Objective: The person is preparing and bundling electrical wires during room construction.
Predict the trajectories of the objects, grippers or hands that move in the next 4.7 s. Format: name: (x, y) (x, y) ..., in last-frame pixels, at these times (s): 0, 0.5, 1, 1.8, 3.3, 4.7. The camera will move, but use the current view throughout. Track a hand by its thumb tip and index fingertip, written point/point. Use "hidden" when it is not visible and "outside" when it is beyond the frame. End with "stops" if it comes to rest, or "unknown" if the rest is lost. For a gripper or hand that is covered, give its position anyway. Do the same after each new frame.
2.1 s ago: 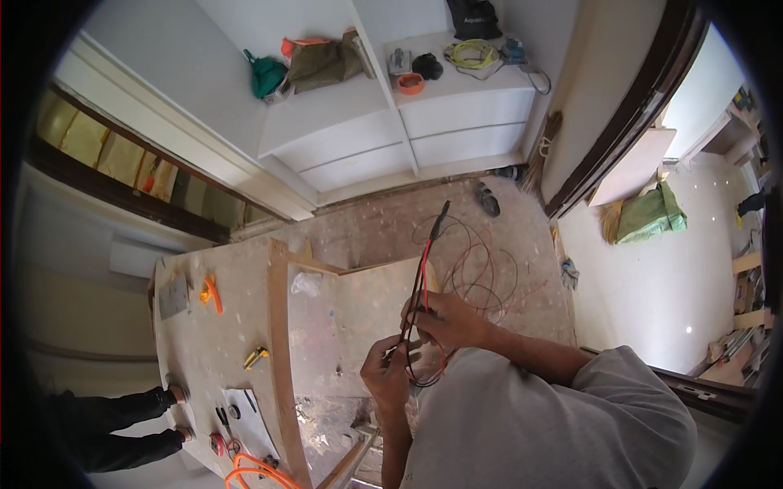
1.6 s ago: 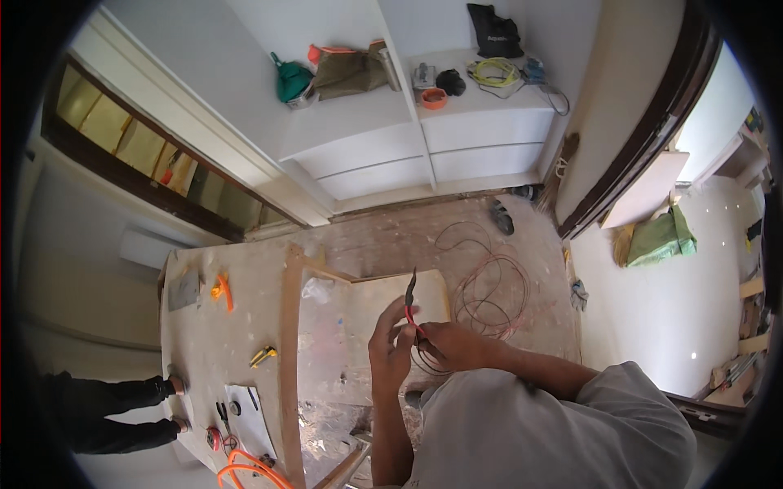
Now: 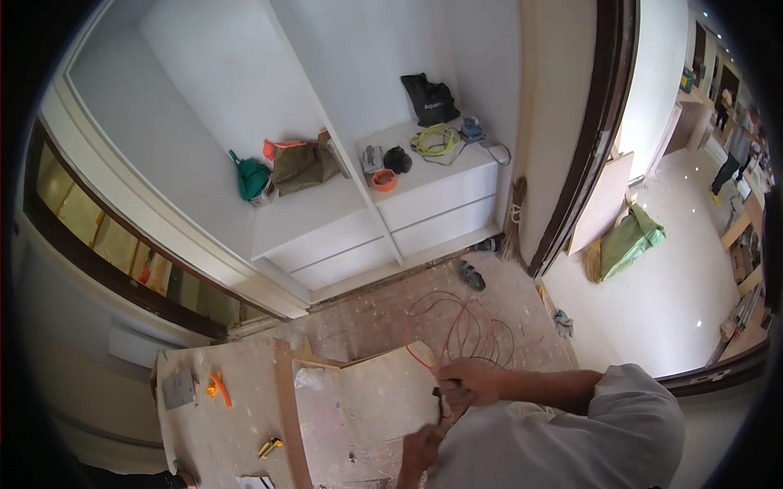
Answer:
black electrical wire: (440, 406) (432, 371) (431, 363) (434, 418) outside (368, 465)
loose red electrical wire: (422, 358) (463, 334) (484, 302) (477, 310) (468, 392) (380, 399)
left hand: (436, 422)/(434, 424) (440, 382)/(443, 400) (434, 378)/(437, 397) (411, 365)/(421, 365) outside (359, 470)/(369, 463)
right hand: (432, 360)/(456, 375) (437, 289)/(438, 296) (441, 280)/(440, 285) (428, 319)/(426, 334) (522, 245)/(515, 248) (391, 416)/(396, 413)

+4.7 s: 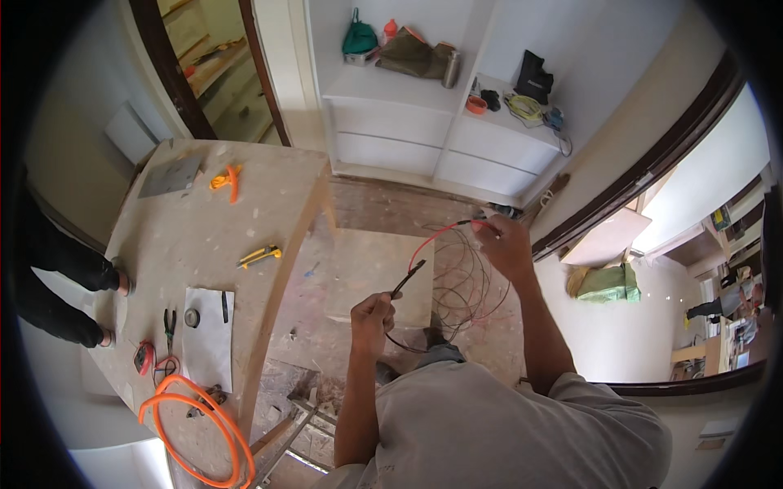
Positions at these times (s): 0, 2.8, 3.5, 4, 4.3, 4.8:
black electrical wire: (398, 291) (545, 219) (429, 383) (462, 350) (430, 289) (263, 295)
loose red electrical wire: (443, 230) (467, 305) stops
left hand: (387, 292)/(396, 291) (175, 482)/(187, 484) (427, 390)/(420, 384) outside (363, 440)/(366, 437) outside
right hand: (477, 228)/(478, 230) (537, 251)/(540, 258) (445, 359)/(442, 350) (512, 308)/(512, 306) (516, 254)/(520, 258) unknown

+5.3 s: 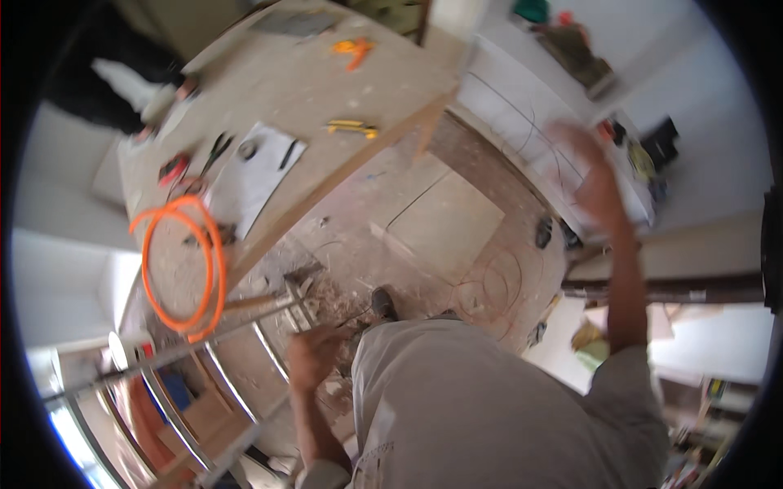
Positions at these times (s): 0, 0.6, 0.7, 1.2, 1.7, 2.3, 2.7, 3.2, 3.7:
black electrical wire: (422, 196) (429, 233) (423, 221) (386, 210) (403, 296) (362, 278) (273, 243) (248, 221) (292, 212)
left hand: (339, 337)/(344, 331) (321, 363)/(316, 368) (312, 381)/(307, 385) (376, 313)/(370, 311) (358, 329)/(352, 333) (334, 296)/(336, 290) (259, 249)/(256, 233) (218, 212)/(231, 201) (254, 177)/(279, 177)
right hand: (562, 178)/(560, 137) (566, 148)/(561, 145) (594, 120)/(588, 116) (442, 215)/(434, 190) (446, 255)/(457, 249) (388, 265)/(387, 260) (284, 244)/(293, 243) (253, 228)/(259, 231) (297, 219)/(305, 223)

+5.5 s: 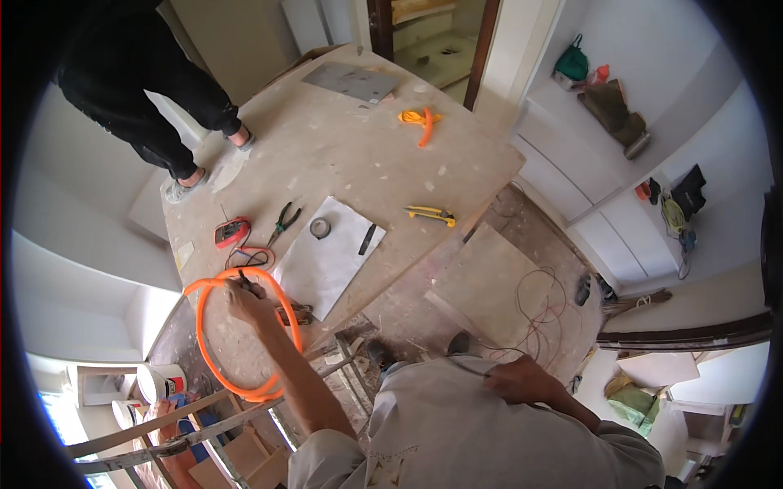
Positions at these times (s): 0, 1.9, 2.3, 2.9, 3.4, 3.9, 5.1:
black electrical wire: (459, 364) (601, 395) (649, 354) (582, 418) (460, 332) (409, 283) (420, 347)
left hand: (227, 275)/(242, 282) (144, 260)/(161, 254) (126, 407)/(139, 399) unknown
right hand: (492, 388)/(491, 381) (640, 395)/(635, 372) (688, 290)/(680, 267) unknown

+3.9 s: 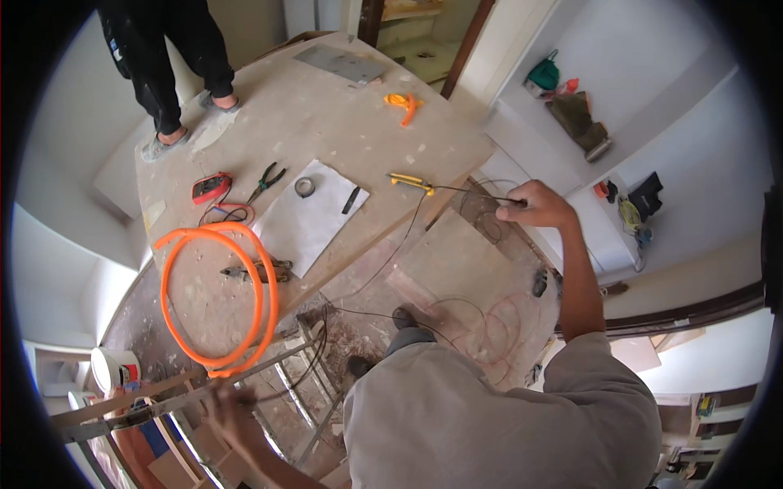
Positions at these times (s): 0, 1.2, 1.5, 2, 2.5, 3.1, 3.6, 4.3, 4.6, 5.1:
black electrical wire: (416, 214) (400, 313) (403, 341) (363, 413) (360, 449) (341, 468) (344, 461) outside outside outside
red wire from boxed coil: hidden outside outside outside outside outside outside outside outside (325, 482)
left hand: (226, 389)/(225, 377) (417, 349)/(408, 353) (407, 350)/(400, 352) (366, 442)/(367, 438) outside (346, 456)/(346, 454) outside/(323, 486) outside outside outside
right hand: (501, 211)/(519, 212) (443, 203)/(438, 197) (410, 325)/(398, 320) (379, 372)/(375, 366) (355, 340)/(355, 337) (348, 450)/(346, 449) (338, 457)/(337, 450) (324, 485)/(327, 477) outside outside

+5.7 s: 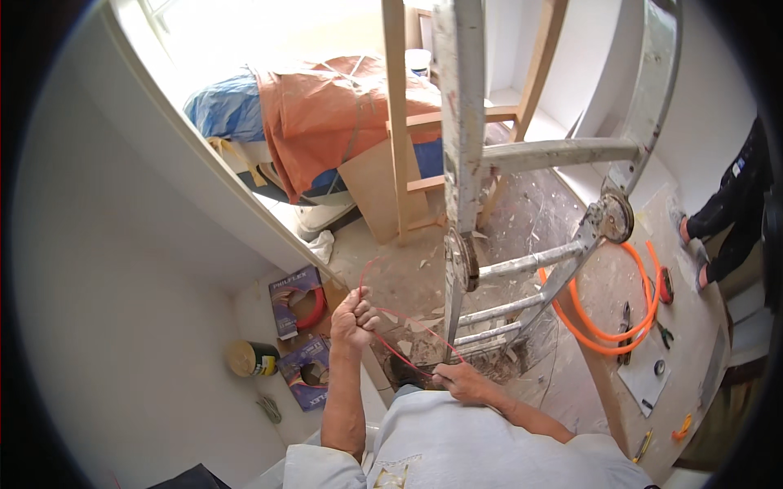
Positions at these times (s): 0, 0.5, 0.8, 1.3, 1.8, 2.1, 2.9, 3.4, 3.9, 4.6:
black electrical wire: (422, 373) (436, 363) (479, 373) (523, 381) (523, 381) (523, 381) (523, 381) (458, 375) (525, 361) (640, 366)
red wire from boxed coil: (394, 350) (403, 329) (410, 350) (406, 334) (401, 349) (370, 377) (385, 366) (387, 359) (361, 370) (478, 370)
left hand: (353, 286)/(364, 288) (375, 320)/(381, 324) (348, 336)/(354, 339) (373, 338)/(378, 344) (404, 346)/(404, 349) (411, 391)/(409, 391) (421, 410)/(419, 410) (423, 409)/(422, 409) (359, 391)/(363, 394) (472, 421)/(484, 414)
right hand: (435, 376)/(440, 375) (451, 338)/(445, 342) (468, 368)/(468, 369) (519, 434)/(521, 438) (513, 436)/(509, 440) (523, 420)/(525, 423) (447, 387)/(444, 381) (508, 382)/(508, 381) (571, 370)/(571, 369) (700, 369)/(694, 374)

